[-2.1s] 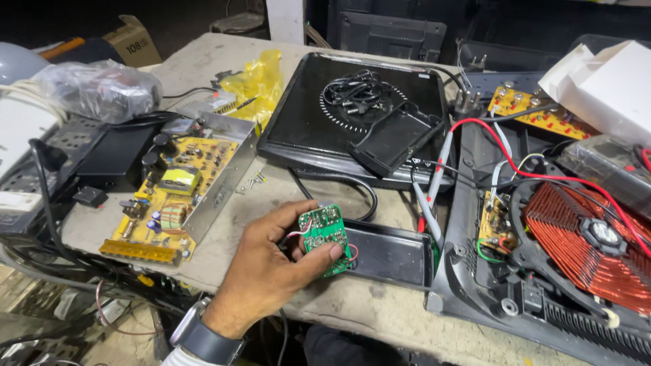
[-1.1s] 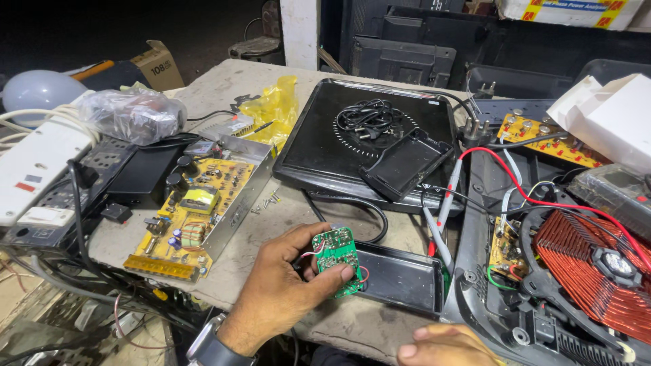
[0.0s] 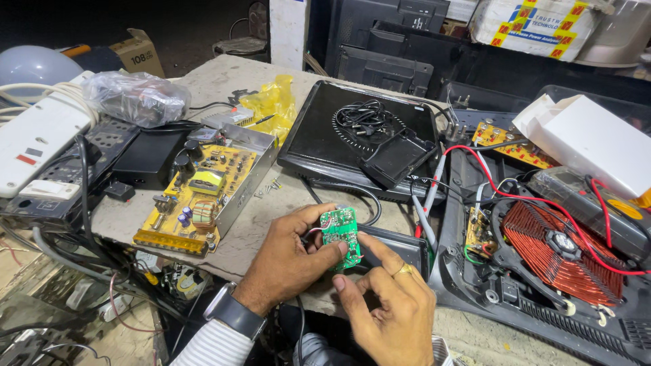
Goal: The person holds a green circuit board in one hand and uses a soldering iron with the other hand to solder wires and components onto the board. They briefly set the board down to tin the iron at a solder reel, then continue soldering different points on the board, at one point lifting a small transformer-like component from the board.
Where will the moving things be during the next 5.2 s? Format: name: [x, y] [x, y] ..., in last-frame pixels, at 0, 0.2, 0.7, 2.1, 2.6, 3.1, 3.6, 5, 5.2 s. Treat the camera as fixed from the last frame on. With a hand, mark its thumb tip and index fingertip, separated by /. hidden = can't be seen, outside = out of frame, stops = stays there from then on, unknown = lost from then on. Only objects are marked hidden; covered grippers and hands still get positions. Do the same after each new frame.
small green circuit board: [341, 237] [339, 237] [343, 228] [359, 223] [358, 222] [358, 224] [363, 225] [352, 225] [352, 225]
left hand: [345, 247]/[343, 211] [340, 249]/[341, 210] [337, 241]/[347, 203] [354, 237]/[360, 199] [354, 235]/[360, 199] [355, 237]/[361, 202] [362, 241]/[366, 203] [353, 235]/[357, 202] [346, 226]/[354, 203]
right hand: [342, 281]/[365, 294] [338, 281]/[357, 289] [341, 272]/[364, 282] [351, 287]/[378, 288] [351, 293]/[364, 276] [351, 292]/[361, 272] [363, 281]/[372, 272] [346, 281]/[360, 284] [346, 283]/[360, 285]

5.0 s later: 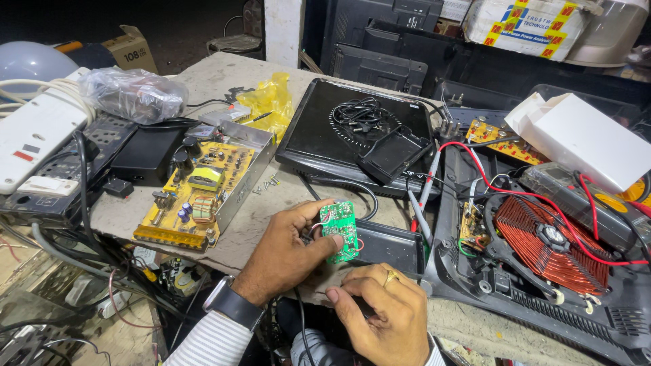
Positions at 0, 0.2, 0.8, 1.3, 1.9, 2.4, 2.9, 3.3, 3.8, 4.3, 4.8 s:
small green circuit board: [340, 231] [340, 231] [338, 231] [346, 232] [350, 231] [352, 227] [359, 224] [363, 225] [361, 229] [361, 229] [367, 227]
black adapter cable: [303, 325] [303, 325] [303, 325] [276, 332] [462, 261] [419, 156] [428, 176] [428, 176] [398, 160] [381, 146] [381, 146]
left hand: [340, 241]/[345, 207] [333, 232]/[342, 207] [322, 234]/[340, 208] [317, 202]/[345, 204] [351, 234]/[357, 206] [352, 232]/[354, 204] [351, 215]/[361, 203] [356, 216]/[365, 203] [353, 220]/[362, 206] [348, 215]/[360, 206] [348, 212]/[362, 204]
right hand: [332, 289]/[346, 292] [332, 291]/[346, 293] [332, 291]/[346, 293] [279, 347]/[274, 339] [525, 283]/[515, 244] [445, 124]/[435, 105] [453, 309]/[456, 287] [414, 277]/[423, 252] [373, 184]/[366, 170] [391, 210]/[387, 180] [394, 246]/[398, 234]

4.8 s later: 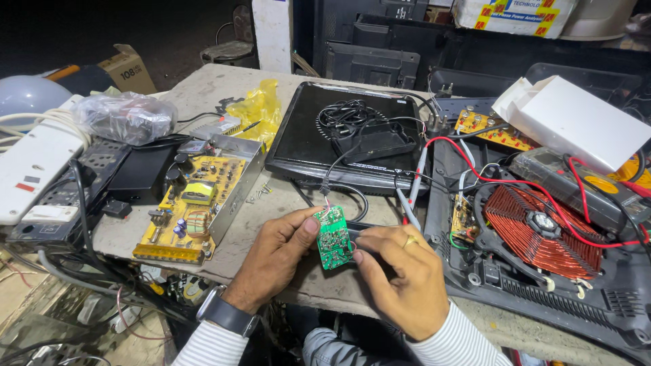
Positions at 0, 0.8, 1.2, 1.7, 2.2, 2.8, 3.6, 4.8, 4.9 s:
right hand: [360, 255]/[362, 243] [357, 257]/[357, 243] [357, 257]/[358, 243] [355, 259]/[357, 242] [357, 261]/[359, 245] [356, 262]/[359, 246] [354, 263]/[357, 246] [346, 264]/[354, 247] [346, 264]/[354, 247]

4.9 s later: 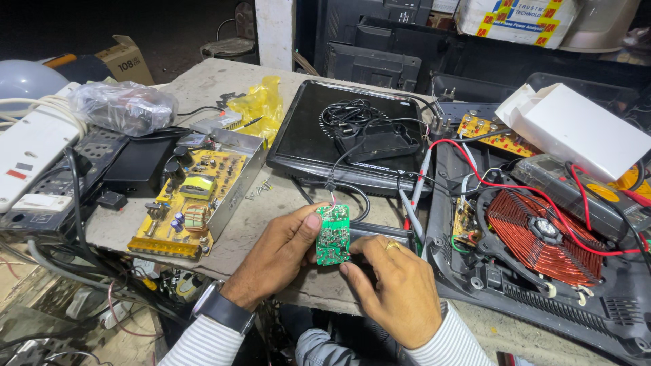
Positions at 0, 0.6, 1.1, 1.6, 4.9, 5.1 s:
right hand: [344, 267]/[354, 250] [342, 269]/[353, 252] [343, 267]/[354, 251] [343, 266]/[354, 250] outside outside

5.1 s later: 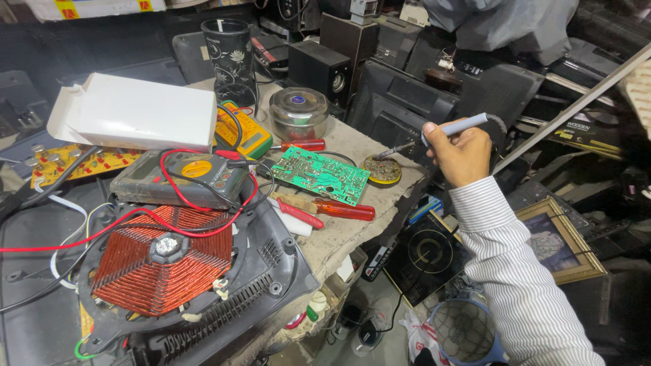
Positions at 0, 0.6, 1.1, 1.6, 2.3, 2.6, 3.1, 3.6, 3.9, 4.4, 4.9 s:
soldering iron with grey handle: [435, 133] [292, 248] outside outside outside outside outside outside outside outside outside

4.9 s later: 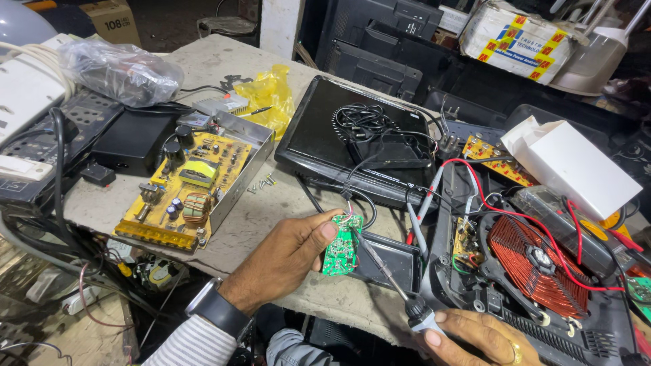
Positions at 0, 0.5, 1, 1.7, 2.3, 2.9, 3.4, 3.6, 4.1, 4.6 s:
soldering iron with grey handle: [420, 315] [419, 316] [403, 322] [387, 322] [401, 327] [415, 334] [406, 330] [413, 338] [410, 344] [427, 352]
shallow black plastic case tray: [384, 263] [384, 263] [380, 273] stops
left hand: [334, 227]/[349, 215] [334, 227]/[350, 214] [338, 241]/[350, 229] [334, 235]/[337, 242] [338, 239]/[344, 233] [338, 244]/[340, 239] [339, 242]/[345, 237] [338, 242]/[349, 231] [333, 239]/[350, 217] [334, 240]/[352, 216]
right hand: [435, 342]/[428, 331] [436, 341]/[427, 331] [397, 327]/[399, 328] [392, 330]/[397, 336] [393, 332]/[412, 328] [430, 342]/[422, 326] [424, 338]/[418, 325] [428, 344]/[423, 327] [427, 348]/[424, 337] [445, 361]/[439, 349]

